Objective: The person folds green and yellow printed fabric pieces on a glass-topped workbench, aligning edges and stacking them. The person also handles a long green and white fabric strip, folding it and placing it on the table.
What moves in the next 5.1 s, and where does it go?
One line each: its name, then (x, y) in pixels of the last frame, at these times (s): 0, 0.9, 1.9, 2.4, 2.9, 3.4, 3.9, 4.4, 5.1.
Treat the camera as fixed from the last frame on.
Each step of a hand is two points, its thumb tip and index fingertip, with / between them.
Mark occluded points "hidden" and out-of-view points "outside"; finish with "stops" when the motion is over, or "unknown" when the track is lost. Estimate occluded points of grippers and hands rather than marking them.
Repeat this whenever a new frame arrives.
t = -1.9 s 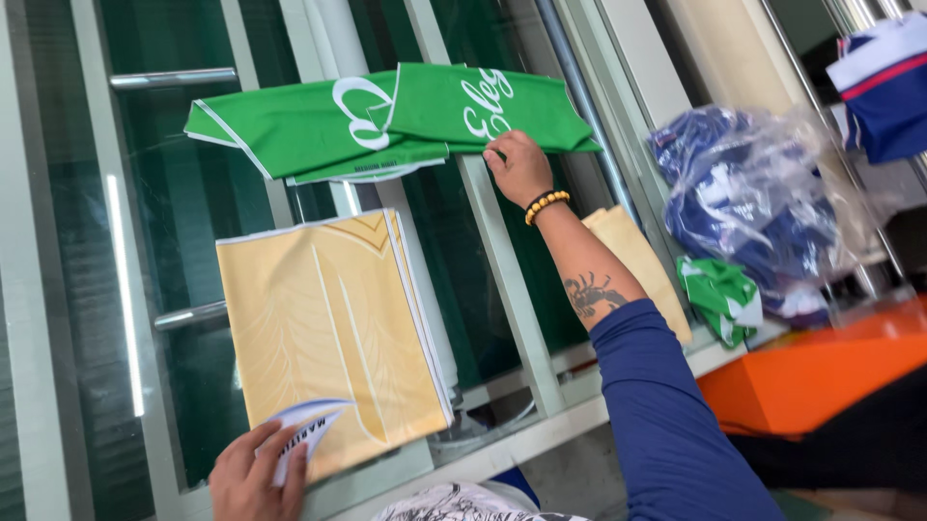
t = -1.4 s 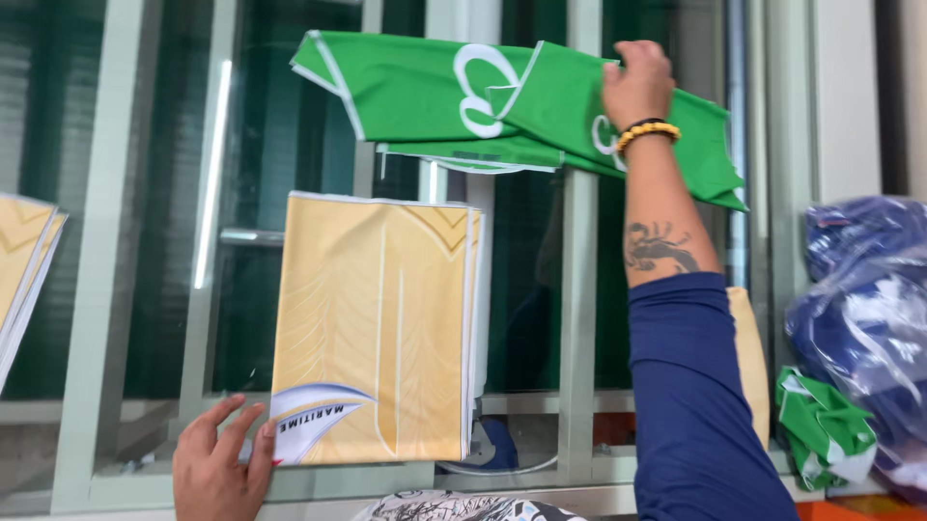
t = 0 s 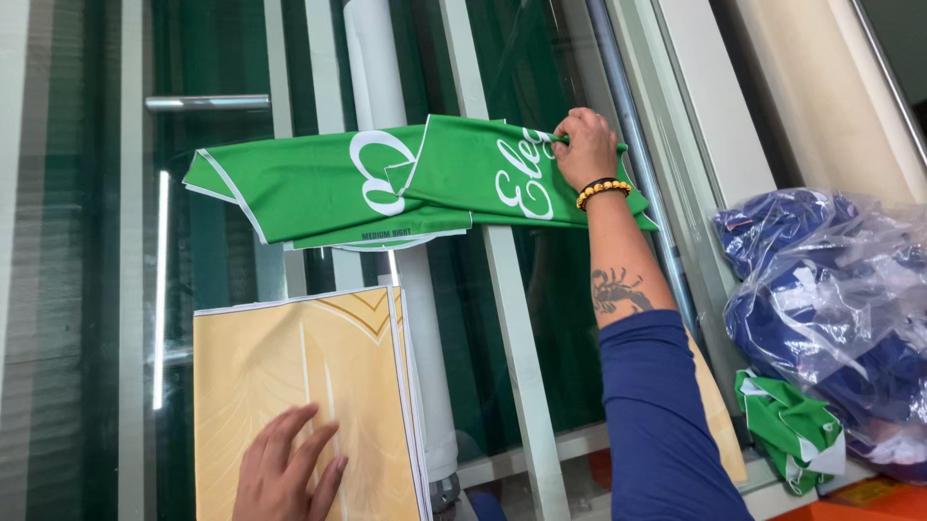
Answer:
green fabric piece printed 'Elegance': (507, 171) (492, 305) (473, 467) outside outside outside outside outside outside
left hand: (341, 459)/(330, 426) (404, 358)/(427, 332) (208, 445)/(224, 416) outside outside outside outside outside outside
right hand: (557, 148)/(560, 139) (557, 404)/(555, 384) (745, 434)/(754, 425) outside outside outside outside outside outside

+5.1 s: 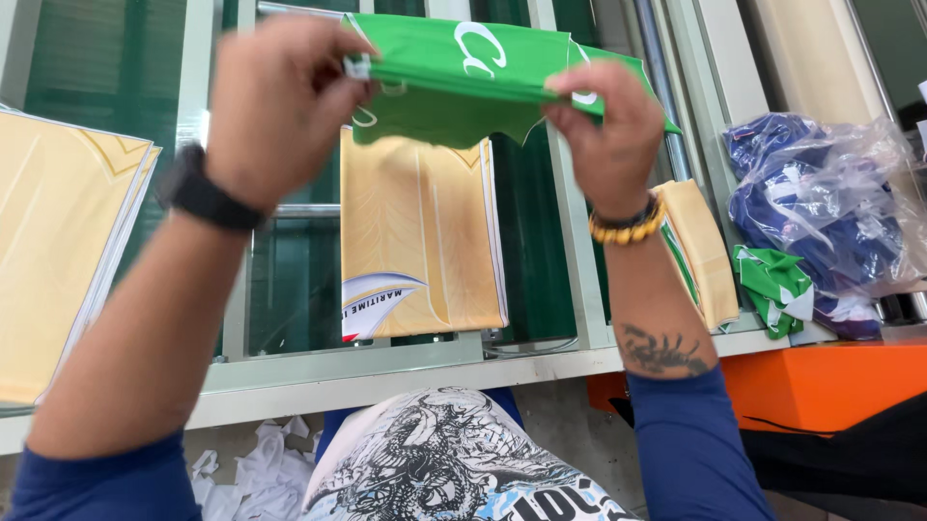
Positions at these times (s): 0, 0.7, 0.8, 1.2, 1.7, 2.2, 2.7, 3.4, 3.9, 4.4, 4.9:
green fabric piece printed 'Elegance': (456, 109) (421, 211) (423, 212) (429, 218) (431, 217) (433, 207) (429, 248) hidden hidden hidden hidden
yellow fabric piece printed 'MARITIME': (420, 232) (420, 232) (420, 232) (420, 232) (420, 232) (470, 136) (459, 154) (421, 187) stops
left hand: (361, 97)/(363, 75) (388, 309)/(394, 300) (384, 311)/(393, 299) (382, 317)/(390, 302) (382, 325)/(389, 302) (382, 291)/(382, 279) (383, 338)/(385, 324) (382, 163)/(371, 170) (376, 163)/(360, 145) (385, 187)/(376, 155) (385, 188)/(387, 170)
right hand: (545, 111)/(562, 99) (485, 295)/(486, 286) (481, 300)/(484, 291) (478, 311)/(481, 303) (478, 311)/(479, 303) (461, 316)/(475, 286) (500, 335)/(491, 317) (466, 172)/(471, 171) (472, 172)/(486, 156) (454, 189)/(452, 145) (445, 190)/(447, 165)

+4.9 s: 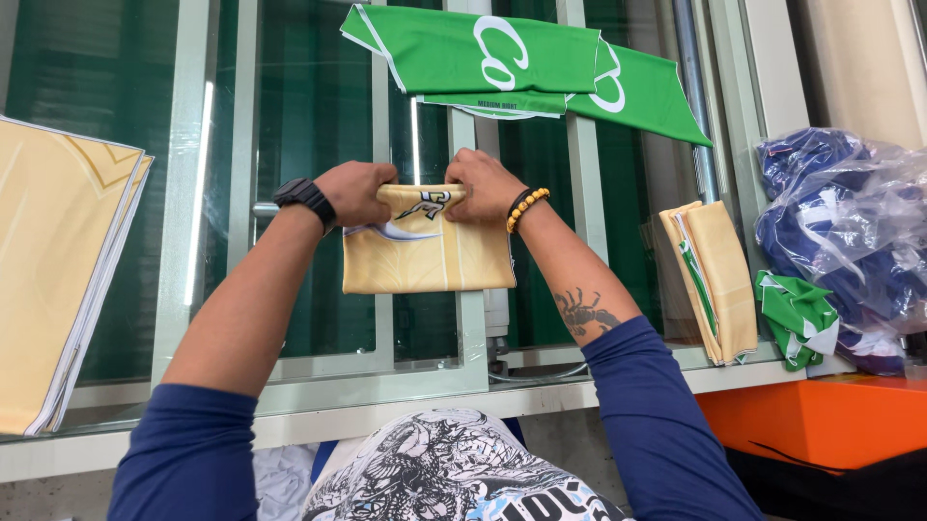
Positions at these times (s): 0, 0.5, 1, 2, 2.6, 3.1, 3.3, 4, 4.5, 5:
green fabric piece printed 'Elegance': hidden (450, 181) (444, 288) hidden hidden (431, 234) (524, 254) (745, 314) hidden hidden
yellow fabric piece printed 'MARITIME': (429, 242) (447, 187) (433, 240) (442, 211) (444, 220) (438, 261) (516, 274) (767, 305) (740, 310) (740, 307)
left hand: (384, 218)/(386, 196) (388, 196)/(392, 186) (385, 288)/(386, 279) (375, 176)/(369, 174) (419, 208)/(417, 176) (417, 252)/(407, 217) (500, 257)/(489, 228) (754, 274)/(767, 276) (766, 271)/(753, 251) (766, 251)/(743, 246)
right hand: (450, 217)/(453, 189) (502, 188)/(497, 174) (488, 274)/(483, 260) (494, 189)/(514, 178) (441, 229)/(445, 179) (463, 274)/(468, 247) (546, 306)/(552, 284) (753, 357)/(777, 336) (775, 347)/(767, 337) (779, 353)/(773, 345)

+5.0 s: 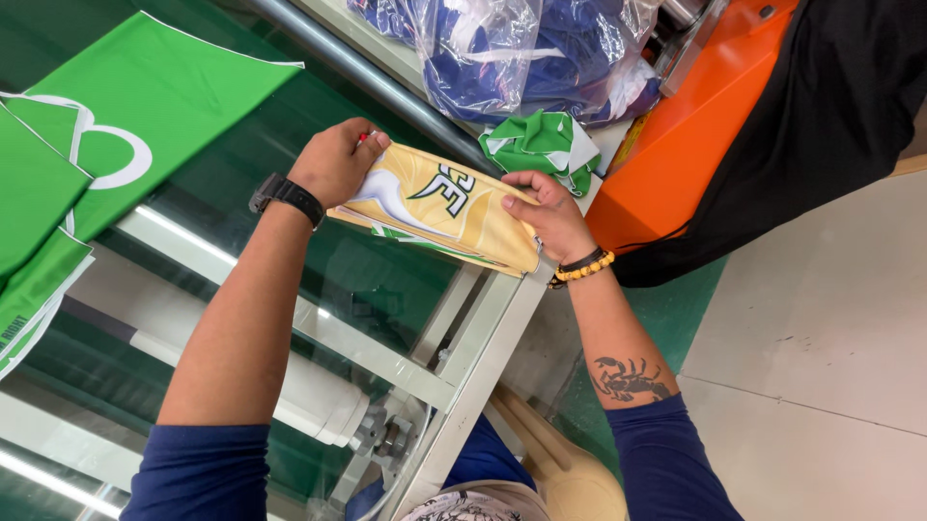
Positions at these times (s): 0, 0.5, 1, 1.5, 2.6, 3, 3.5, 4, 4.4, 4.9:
yellow fabric piece printed 'MARITIME': (437, 203) (369, 152) stops
yellow fabric piece with V-neck print: outside outside outside outside outside outside outside outside (161, 373) (211, 347)
left hand: (386, 142)/(376, 144) (437, 179)/(438, 151) (408, 175)/(401, 148) outside outside outside outside outside outside outside
right hand: (507, 204)/(504, 187) (449, 250)/(471, 173) (440, 253)/(448, 181) (352, 308)/(333, 246) (153, 520)/(96, 495) outside outside outside (272, 440)/(241, 454) (298, 442)/(265, 452)

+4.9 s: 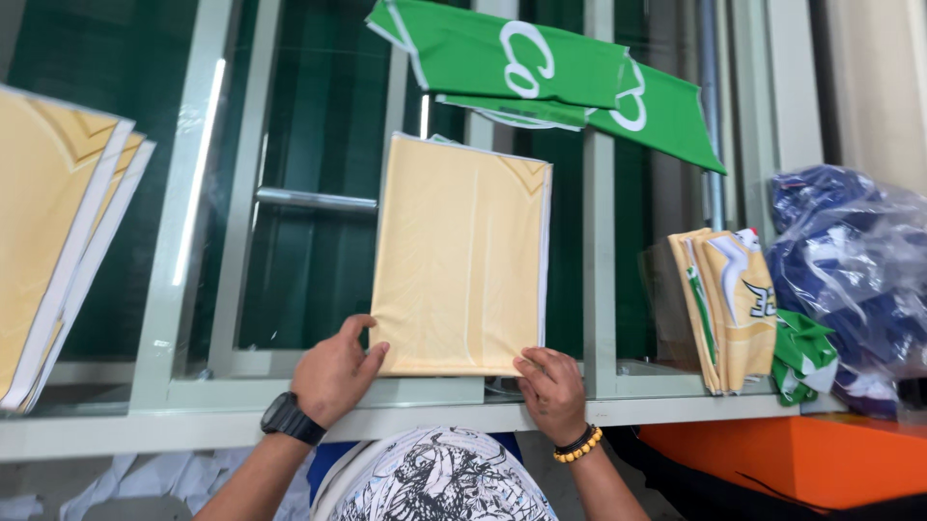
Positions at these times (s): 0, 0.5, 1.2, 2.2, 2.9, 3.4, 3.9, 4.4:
yellow fabric piece with V-neck print: (463, 260) (446, 280) (437, 293) stops
green fabric piece printed 'Co': (510, 61) (510, 61) (500, 68) (513, 60) (559, 33) (578, 201) (461, 260) (465, 267)
left hand: (385, 344)/(369, 318) (438, 112)/(429, 114) (445, 25)/(436, 4) (473, 56)/(476, 52) outside (364, 57)/(378, 39) (381, 165)/(378, 157) (394, 178)/(388, 188)
right hand: (524, 378)/(519, 360) (548, 366)/(552, 348) (608, 147)/(612, 135) (579, 92)/(582, 79) (761, 39)/(771, 26) outside (606, 217)/(605, 219) (579, 221)/(578, 226)

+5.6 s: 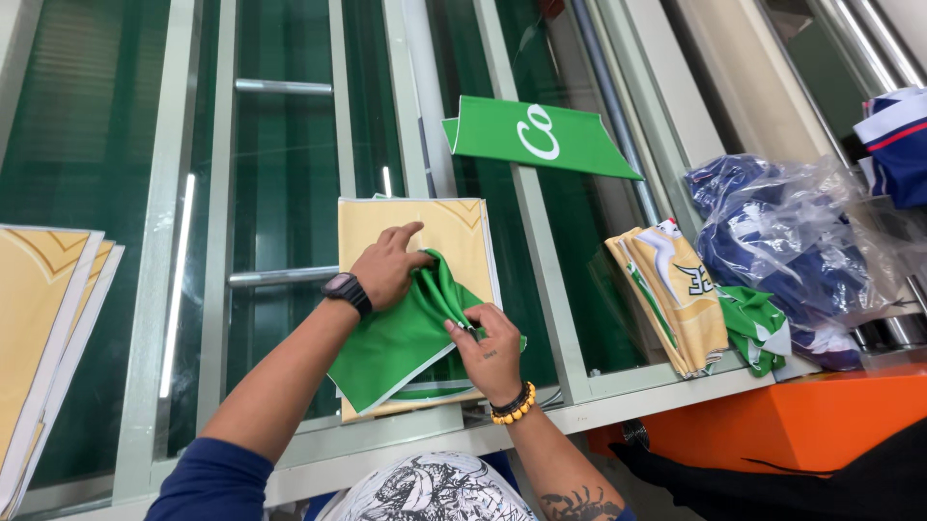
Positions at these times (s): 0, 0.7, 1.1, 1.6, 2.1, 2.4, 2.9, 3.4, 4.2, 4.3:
yellow fabric piece with V-neck print: (435, 260) (435, 260) (435, 260) (435, 260) (435, 260) (435, 260) (435, 260) (435, 260) (458, 201) (458, 200)
green fabric piece printed 'Co': (413, 336) (602, 273) (446, 188) (416, 273) (415, 276) (416, 271) (421, 274) (420, 277) (422, 272) (422, 265)
left hand: (408, 271)/(430, 261) (489, 245)/(487, 210) (378, 126)/(368, 99) (379, 370)/(384, 362) (379, 377)/(386, 366) (381, 377)/(388, 366) (377, 380)/(382, 369) (378, 383)/(382, 371) (374, 377)/(383, 360) (375, 368)/(381, 353)
right hand: (451, 322)/(463, 319) (728, 234)/(751, 215) (538, 148)/(543, 131) (475, 341)/(474, 329) (478, 354)/(477, 343) (479, 352)/(477, 340) (477, 365)/(475, 351) (478, 364)/(475, 351) (464, 387)/(475, 348) (463, 387)/(476, 350)

